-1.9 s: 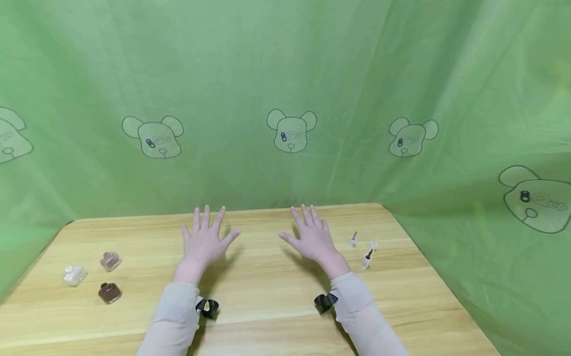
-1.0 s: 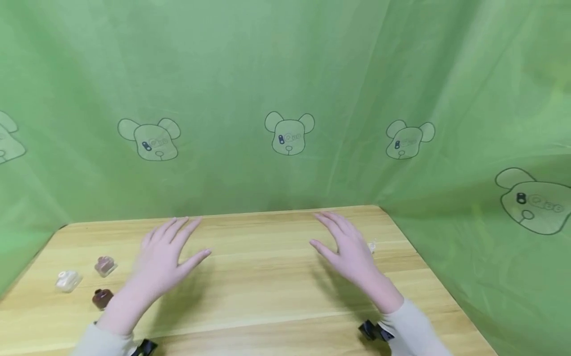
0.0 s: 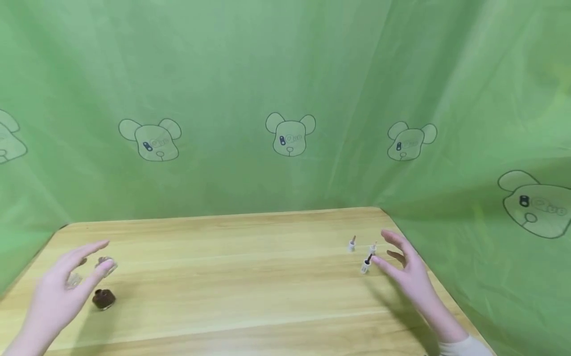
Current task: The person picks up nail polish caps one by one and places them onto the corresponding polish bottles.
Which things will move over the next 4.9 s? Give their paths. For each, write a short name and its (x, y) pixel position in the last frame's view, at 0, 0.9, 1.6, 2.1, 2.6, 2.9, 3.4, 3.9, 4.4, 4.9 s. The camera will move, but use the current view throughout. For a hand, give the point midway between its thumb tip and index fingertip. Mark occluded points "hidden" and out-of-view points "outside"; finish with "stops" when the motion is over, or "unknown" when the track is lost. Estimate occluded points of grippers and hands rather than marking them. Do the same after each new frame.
dark red nail polish bottle: (104, 299) (104, 299) (104, 299) (104, 298) (106, 297) (108, 296) (118, 291) (152, 276) (187, 272) (216, 269)
white cap with dark red brush: (366, 266) (366, 266) (366, 266) (365, 267) (366, 271) (366, 272) (362, 274) (338, 271) (312, 268) (288, 270)
left hand: (127, 250) (117, 273) (124, 289) (125, 294) (128, 292) (129, 292) (140, 287) (174, 272) (209, 268) (237, 268)
right hand: (391, 243) (386, 255) (378, 262) (379, 265) (377, 269) (377, 269) (374, 269) (349, 267) (324, 263) (300, 266)

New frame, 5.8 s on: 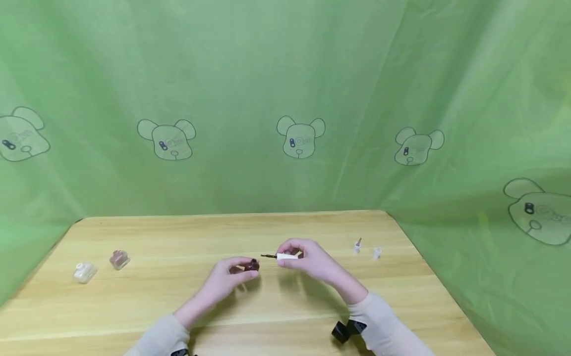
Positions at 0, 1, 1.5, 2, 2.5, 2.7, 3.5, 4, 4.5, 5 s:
dark red nail polish bottle: (252, 266) (251, 272) (252, 275) (253, 278) (255, 281) stops
white cap with dark red brush: (285, 257) (277, 258) (275, 261) (274, 264) (273, 265) (271, 268) (269, 279) (265, 271) stops
left hand: (271, 267) (271, 272) (272, 275) (273, 278) (274, 280) stops
right hand: (292, 259) (284, 260) (283, 264) (282, 266) (280, 268) (279, 271) (277, 282) (277, 266) stops

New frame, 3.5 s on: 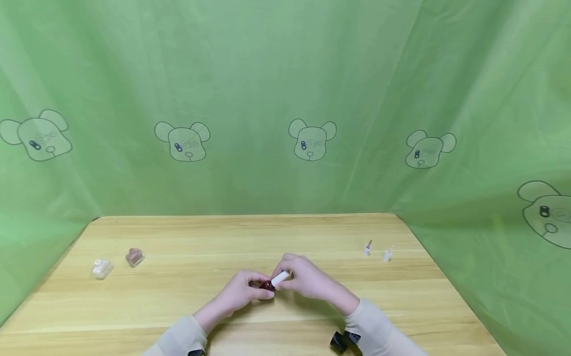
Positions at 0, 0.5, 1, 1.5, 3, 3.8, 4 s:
right hand: (288, 282) (288, 266) (290, 267) stops

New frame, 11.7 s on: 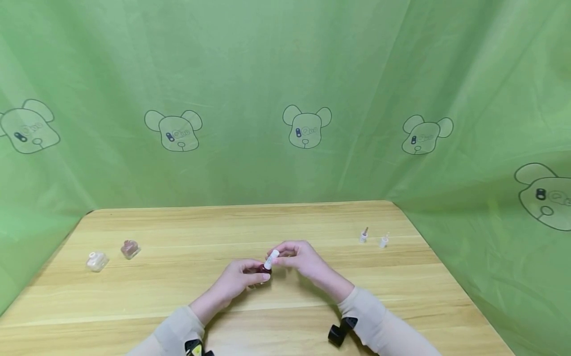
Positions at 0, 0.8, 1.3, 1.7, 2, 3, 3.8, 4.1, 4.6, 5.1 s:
dark red nail polish bottle: (264, 270) (264, 270) (266, 273) (264, 271) (265, 272) (268, 276) (253, 258) (234, 239) (214, 228) (206, 219)
white cap with dark red brush: (271, 259) (271, 257) (273, 261) (272, 259) (272, 261) (274, 264) (255, 246) (234, 228) (213, 217) (203, 208)
left hand: (284, 272) (284, 271) (285, 273) (285, 272) (285, 273) (287, 277) (272, 258) (253, 240) (233, 227) (224, 217)
right hand: (285, 257) (282, 254) (286, 260) (284, 256) (284, 258) (288, 261) (297, 238) (318, 221) (359, 198) (380, 194)

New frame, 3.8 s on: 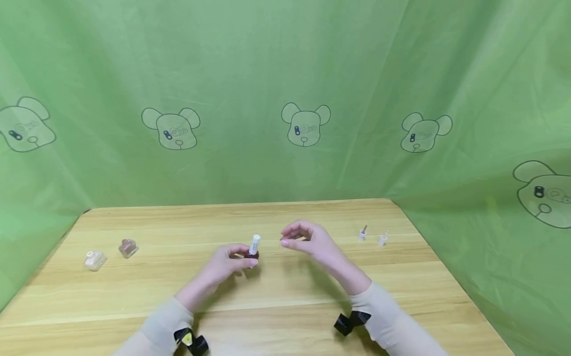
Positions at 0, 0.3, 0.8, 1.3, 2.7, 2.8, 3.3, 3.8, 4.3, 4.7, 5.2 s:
dark red nail polish bottle: (252, 256) (233, 238) (212, 227) (204, 218) (198, 221) stops
white cap with dark red brush: (254, 244) (233, 227) (211, 216) (201, 207) (194, 211) stops
left hand: (271, 257) (252, 238) (232, 226) (223, 216) (217, 219) (217, 219) (218, 220) (212, 216) (205, 218) (202, 224) (202, 223)
right hand: (296, 237) (317, 220) (358, 196) (379, 193) (407, 218) (407, 220) (404, 228) (399, 235) stops

